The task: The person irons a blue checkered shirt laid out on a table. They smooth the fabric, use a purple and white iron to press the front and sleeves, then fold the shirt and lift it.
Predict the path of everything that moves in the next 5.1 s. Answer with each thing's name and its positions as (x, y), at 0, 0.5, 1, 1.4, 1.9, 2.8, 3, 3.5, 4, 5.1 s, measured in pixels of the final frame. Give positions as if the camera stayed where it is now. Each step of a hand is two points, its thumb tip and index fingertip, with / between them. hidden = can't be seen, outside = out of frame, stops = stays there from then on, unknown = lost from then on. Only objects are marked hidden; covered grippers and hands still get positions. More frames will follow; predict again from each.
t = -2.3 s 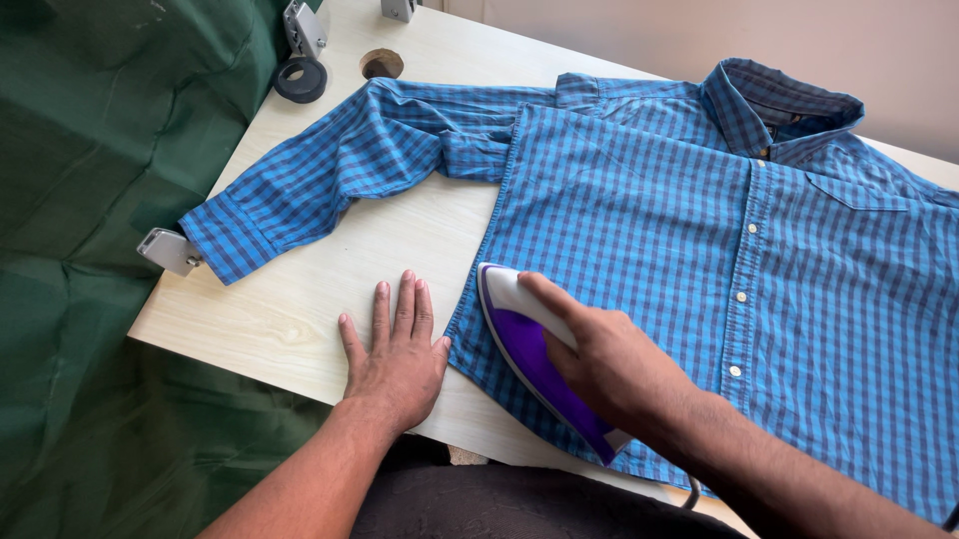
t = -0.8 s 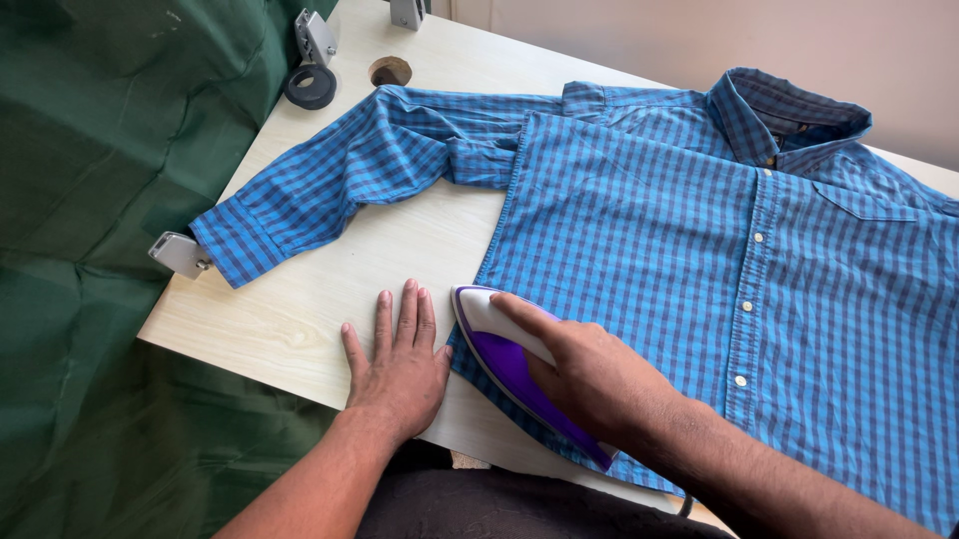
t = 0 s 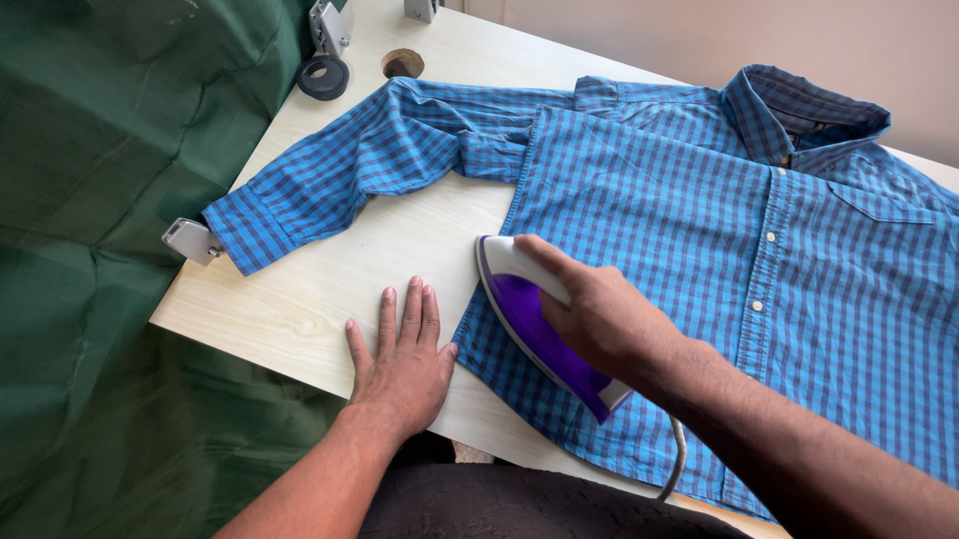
purple and white iron: (545, 323) (525, 368) (533, 334) (537, 378) (529, 384) (604, 450) (611, 456) (604, 451) (581, 450) (623, 450)
right hand: (536, 297)/(520, 237) (510, 356)/(488, 288) (518, 313)/(503, 251) (528, 371)/(506, 302) (520, 381)/(492, 314) (592, 444)/(546, 370) (598, 450)/(554, 379) (602, 448)/(549, 379) (586, 441)/(534, 372) (618, 450)/(567, 386)

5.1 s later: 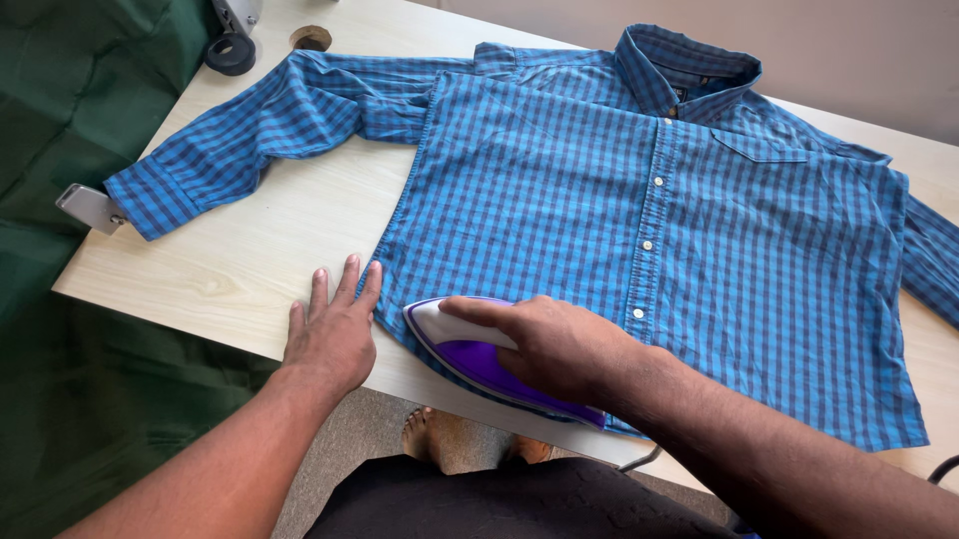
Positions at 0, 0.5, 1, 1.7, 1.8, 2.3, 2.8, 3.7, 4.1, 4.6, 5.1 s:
purple and white iron: (502, 356) (545, 368) (541, 362) (533, 350) (546, 359) (558, 303) (530, 314) (551, 256) (504, 282) (502, 256) (519, 219)
left hand: (365, 315)/(376, 267) (386, 313)/(376, 268) (386, 313)/(376, 266) unknown
right hand: (494, 355)/(450, 303) (550, 367)/(493, 318) (544, 366)/(489, 307) (529, 347)/(490, 285) (540, 355)/(505, 291) (555, 286)/(534, 228) (528, 295)/(507, 240) (542, 224)/(535, 168) (500, 258)/(480, 206) (496, 228)/(486, 180) (507, 193)/(503, 135)

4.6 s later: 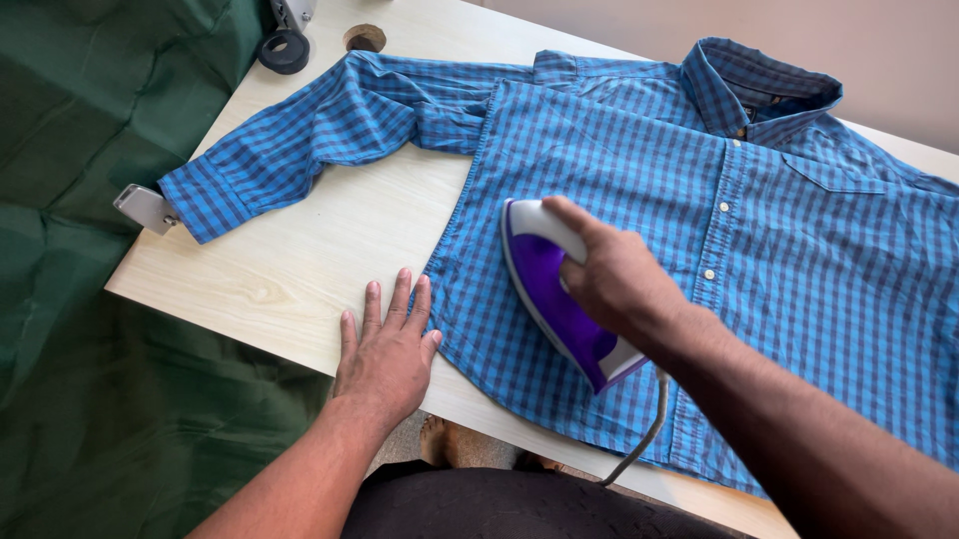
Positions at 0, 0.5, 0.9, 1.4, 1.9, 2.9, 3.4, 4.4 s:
purple and white iron: (568, 290) (586, 251) (531, 285) (552, 252) (549, 250) (578, 283) (602, 319) (651, 309)
right hand: (565, 261)/(553, 207) (577, 224)/(575, 161) (531, 256)/(510, 196) (551, 224)/(539, 163) (545, 223)/(532, 163) (570, 250)/(565, 192) (603, 293)/(601, 228) (663, 279)/(667, 214)

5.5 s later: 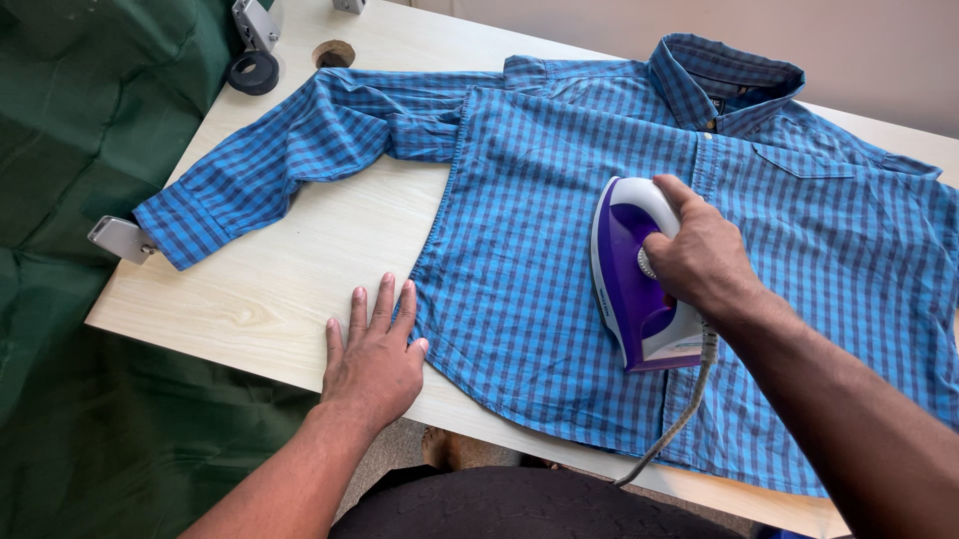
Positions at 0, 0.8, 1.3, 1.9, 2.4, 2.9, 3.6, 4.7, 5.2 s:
purple and white iron: (644, 273) (607, 288) (609, 281) (681, 289) (763, 352) (831, 463) outside outside outside
left hand: (421, 344)/(405, 287) (418, 348)/(403, 290) (430, 335)/(410, 282) (483, 288)/(465, 335) (551, 318)/(528, 320) (601, 402)/(569, 364) outside outside outside
right hand: (656, 244)/(664, 179) (614, 253)/(627, 209) (612, 253)/(634, 266) (689, 283)/(696, 290) (774, 373)/(775, 350) (847, 487)/(840, 458) outside outside outside

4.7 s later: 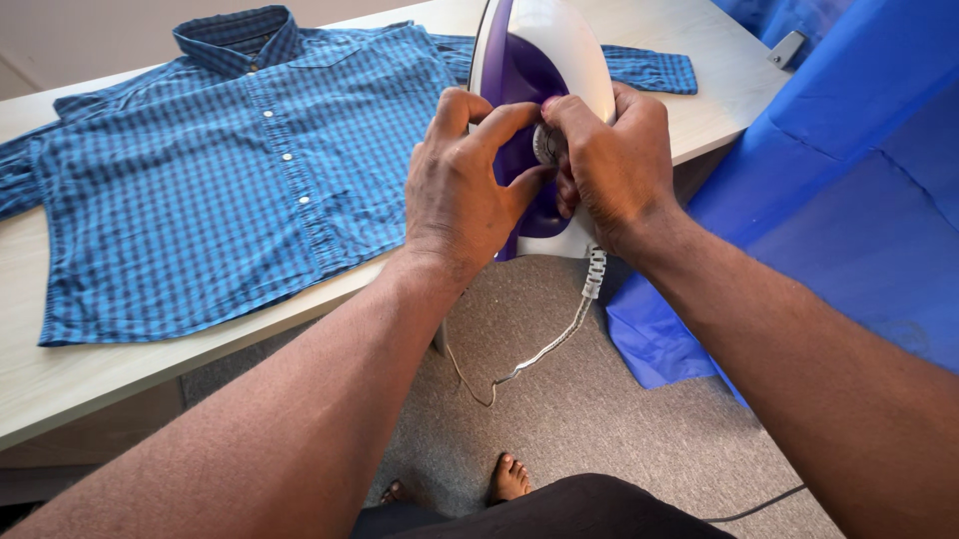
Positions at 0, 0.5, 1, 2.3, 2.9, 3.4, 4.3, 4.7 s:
purple and white iron: (542, 127) (600, 103) (599, 64) (666, 41) (660, 36) (641, 48) (656, 76) (664, 90)
left hand: (545, 177)/(532, 112) (617, 144)/(613, 77) (599, 84)/(611, 15) (545, 116)/(506, 100) (556, 83)/(509, 72) (543, 72)/(499, 62) (535, 81)/(497, 68) (534, 90)/(495, 78)
right hand: (552, 103)/(559, 123) (637, 66)/(640, 93) (630, 9)/(633, 35) (691, 26)/(687, 37) (680, 29)/(683, 33) (660, 42)/(663, 45) (664, 91)/(662, 91) (663, 104)/(676, 101)

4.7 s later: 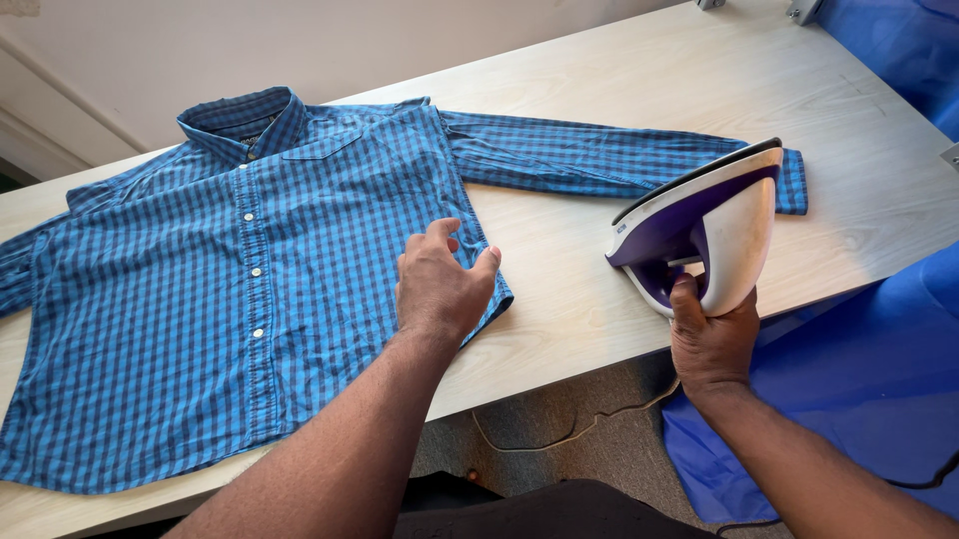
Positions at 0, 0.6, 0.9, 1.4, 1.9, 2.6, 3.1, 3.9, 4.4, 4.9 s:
purple and white iron: (695, 231) (691, 236) (691, 236) (675, 245) stops
left hand: (490, 257)/(450, 229) (485, 281)/(440, 252) (483, 299)/(438, 269) (456, 338)/(411, 305) (363, 398)/(320, 361) (194, 502)/(160, 459) (132, 460)/(90, 431) (98, 361)/(62, 348) (59, 288)/(38, 273) (79, 269)/(57, 256)
right hand: (676, 277)/(699, 269) (667, 292)/(698, 291) (675, 294)/(754, 278) (683, 311)/(793, 283) (616, 361)/(715, 328) (383, 429)/(467, 377) (295, 355)/(373, 304) (233, 296)/(282, 246) (198, 242)/(251, 202) (235, 217)/(285, 187)

